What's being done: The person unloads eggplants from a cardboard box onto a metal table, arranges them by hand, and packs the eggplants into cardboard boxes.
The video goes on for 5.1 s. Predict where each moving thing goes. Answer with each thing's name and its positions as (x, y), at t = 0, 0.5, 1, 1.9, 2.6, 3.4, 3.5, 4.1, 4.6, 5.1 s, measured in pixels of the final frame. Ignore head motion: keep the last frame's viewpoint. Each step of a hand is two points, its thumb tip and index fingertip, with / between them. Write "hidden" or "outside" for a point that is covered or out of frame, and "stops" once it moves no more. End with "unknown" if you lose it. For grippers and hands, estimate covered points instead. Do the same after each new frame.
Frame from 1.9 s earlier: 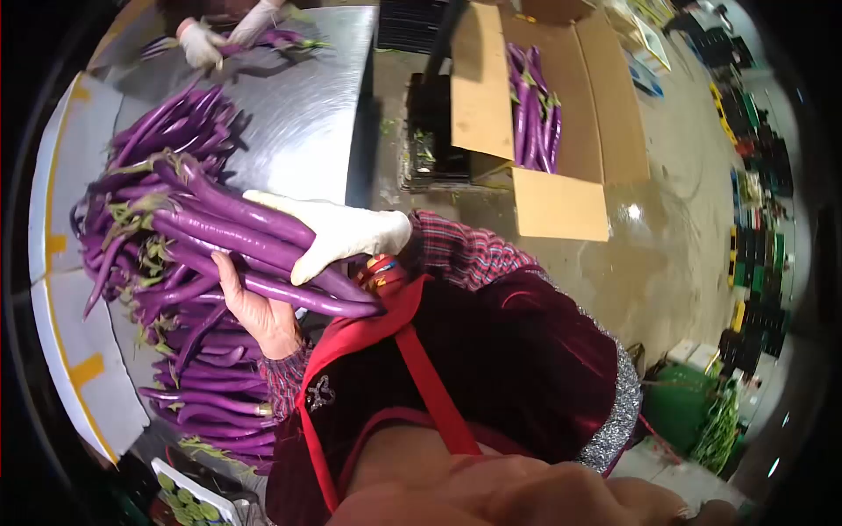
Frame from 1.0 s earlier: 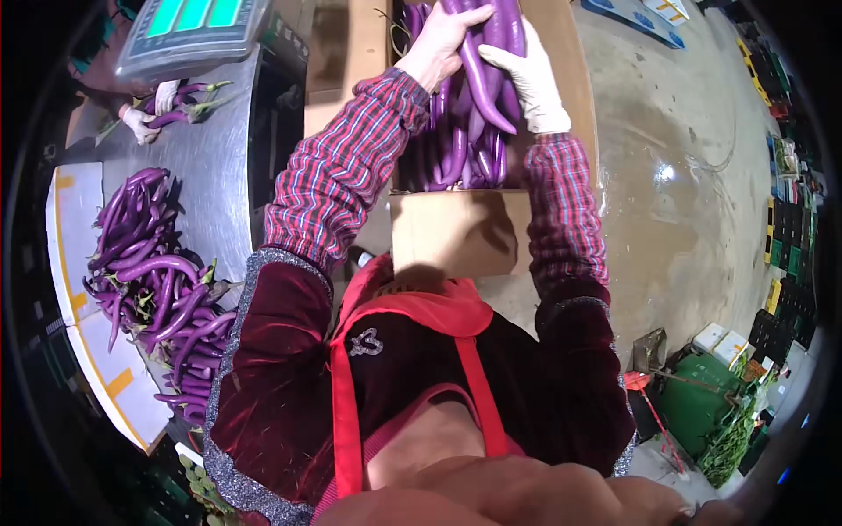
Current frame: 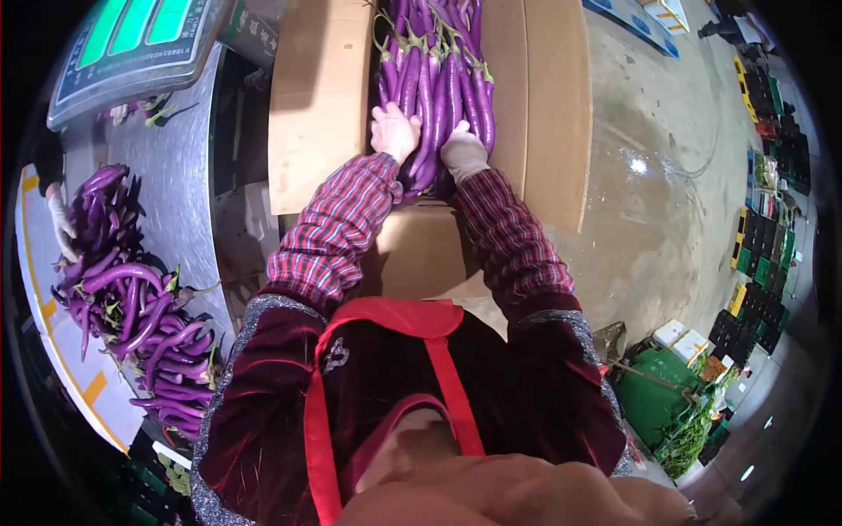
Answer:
large bunch of purple eggplants: (438, 105) (432, 107) (450, 128) (450, 128) (422, 95) (412, 100) (414, 96) (404, 98) (416, 89) (409, 95)
long curved purple eggplant: hidden hidden (429, 61) (561, 86) (474, 17) stops
pair of purple eggplants: hidden hidden hidden hidden hidden (443, 94) (443, 90) (472, 83) outside (429, 32)
left hand: (422, 117)/(391, 105) (416, 112)/(395, 113) (424, 76)/(430, 80) (485, 147)/(467, 127) (415, 139)/(402, 126) (432, 137)/(418, 128) (435, 133)/(423, 119) (436, 123)/(442, 105) (425, 124)/(393, 105) (442, 147)/(399, 106)
right hand: (449, 130)/(467, 120) (452, 130)/(463, 126) (527, 79)/(521, 82) (550, 57)/(569, 57) (478, 28)/(476, 23) (444, 86)/(469, 77) (445, 90)/(468, 76) (475, 87)/(475, 79) outside (446, 41)/(443, 29)

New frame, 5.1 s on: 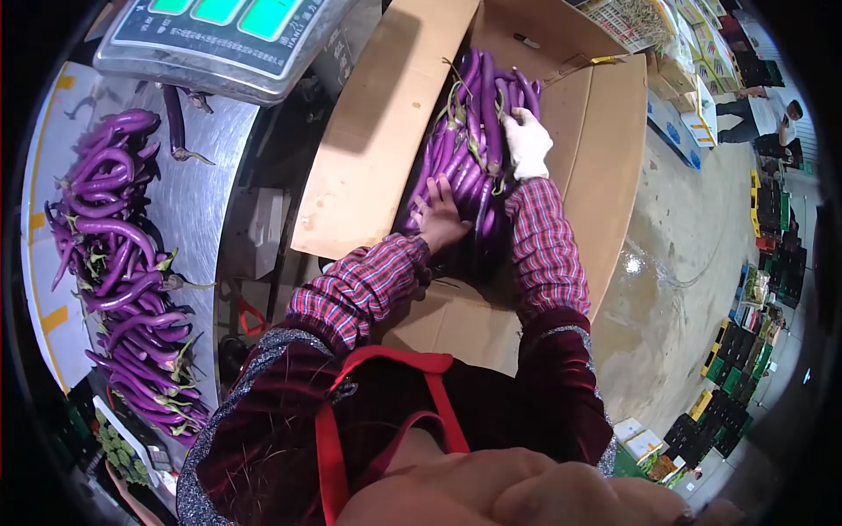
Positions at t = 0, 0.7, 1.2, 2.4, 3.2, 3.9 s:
long curved purple eggplant: (531, 99) (531, 99) (531, 99) (531, 99) (535, 119) (532, 102)
right hand: (504, 126)/(504, 112) (496, 110)/(510, 101) (511, 152)/(511, 139) (452, 202)/(471, 205) (537, 118)/(550, 108) (511, 125)/(516, 126)

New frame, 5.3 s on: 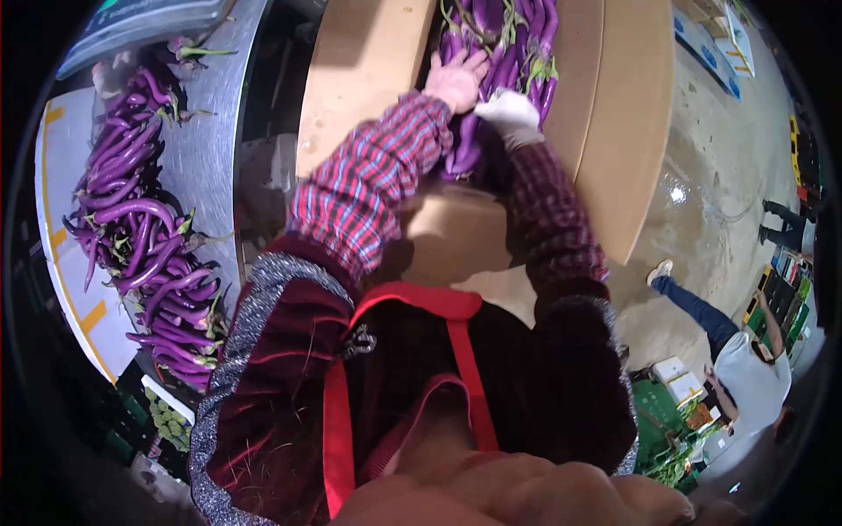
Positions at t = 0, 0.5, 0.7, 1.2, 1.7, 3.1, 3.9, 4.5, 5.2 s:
large bunch of purple eggplants: (484, 82) (482, 101) stops
left hand: (471, 85)/(485, 63) (462, 93)/(476, 67) (466, 99)/(479, 70) (467, 100)/(478, 68) (477, 96)/(482, 68) (558, 498)/(587, 504) (462, 132)/(470, 129) (493, 165)/(503, 163) (498, 135)/(511, 117)
right hand: (478, 100)/(493, 102) (514, 105)/(537, 97) (494, 108)/(517, 101) (486, 152)/(503, 151) (493, 155)/(501, 156) (469, 152)/(474, 141) (526, 127)/(529, 126) (522, 127)/(529, 120) (503, 153)/(508, 153)

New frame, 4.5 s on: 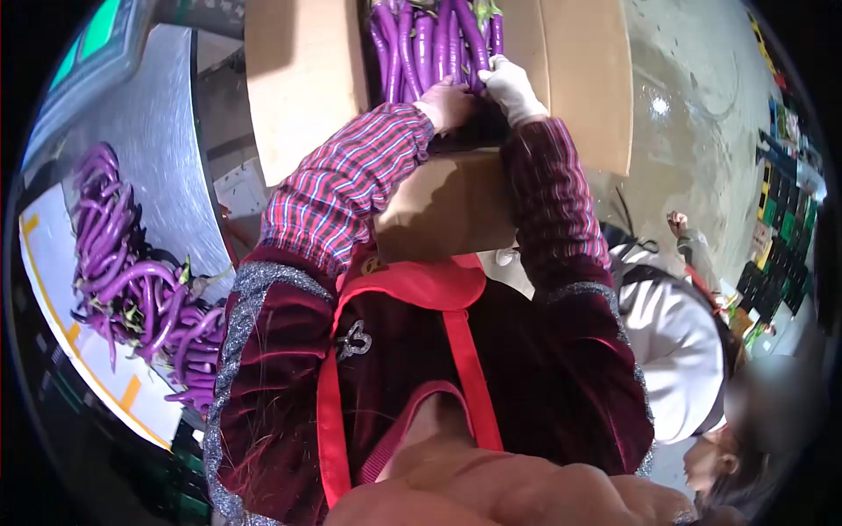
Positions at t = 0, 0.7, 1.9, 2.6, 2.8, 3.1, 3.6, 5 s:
slender purple eggplant: hidden hidden (86, 177) (86, 177) (81, 185) (84, 199) (80, 210) hidden
small bunch of purple eggplants: hidden hidden (97, 225) (97, 225) (97, 225) (97, 225) (100, 228) (104, 279)
left hand: (463, 118)/(472, 112) (457, 85)/(465, 64) (250, 251)/(254, 227) (174, 298)/(174, 287) (163, 298)/(163, 289) (145, 286)/(146, 278) (123, 266)/(124, 257) (102, 283)/(108, 263)
right hand: (480, 72)/(485, 63) (470, 103)/(474, 101) (337, 171)/(354, 158) (92, 236)/(90, 216) (93, 207)/(93, 187) (99, 213)/(99, 200) (105, 218)/(98, 207) (121, 298)/(103, 276)

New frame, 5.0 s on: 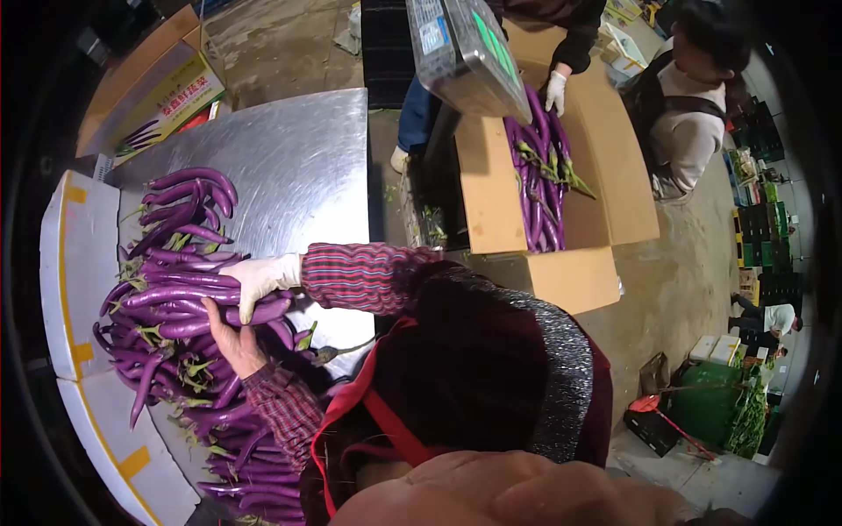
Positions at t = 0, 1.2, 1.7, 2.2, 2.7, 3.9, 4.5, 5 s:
small bunch of purple eggplants: (204, 302) (215, 333) (212, 346) (216, 345) (218, 361) (262, 389) (568, 203) (600, 178)
left hand: (209, 303)/(213, 289) (226, 361)/(228, 310) (221, 367)/(231, 313) (225, 371)/(232, 322) (229, 384)/(232, 335) (286, 415)/(272, 341) (574, 241)/(550, 200) (605, 180)/(580, 155)
right hand: (246, 326)/(213, 295) (278, 383)/(258, 331) (289, 396)/(241, 341) (289, 400)/(251, 346) (293, 408)/(253, 357) (347, 420)/(311, 370) (568, 284)/(576, 224) (595, 206)/(596, 176)

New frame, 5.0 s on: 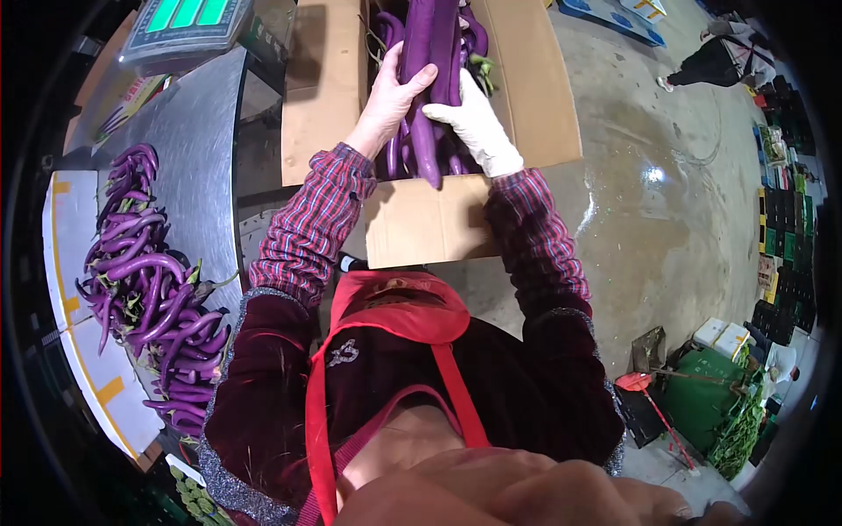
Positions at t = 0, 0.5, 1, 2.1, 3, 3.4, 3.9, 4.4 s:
small bunch of purple eggplants: (429, 66) (400, 83) (386, 86) (392, 87) (399, 87) (397, 87) (386, 82) (385, 77)
two long purple eggplants: hidden (470, 55) (492, 58) (461, 87) (485, 93) (473, 82) (479, 89) (473, 93)
left hand: (433, 66)/(414, 45) (418, 93)/(399, 78) (400, 90)/(387, 83) stops
right hand: (425, 106)/(437, 67) (454, 101)/(465, 74) (477, 99)/(499, 81) (461, 85)/(483, 71) (479, 61)/(504, 42) (469, 83)/(487, 64) (477, 112)/(487, 108) (476, 114)/(483, 115)

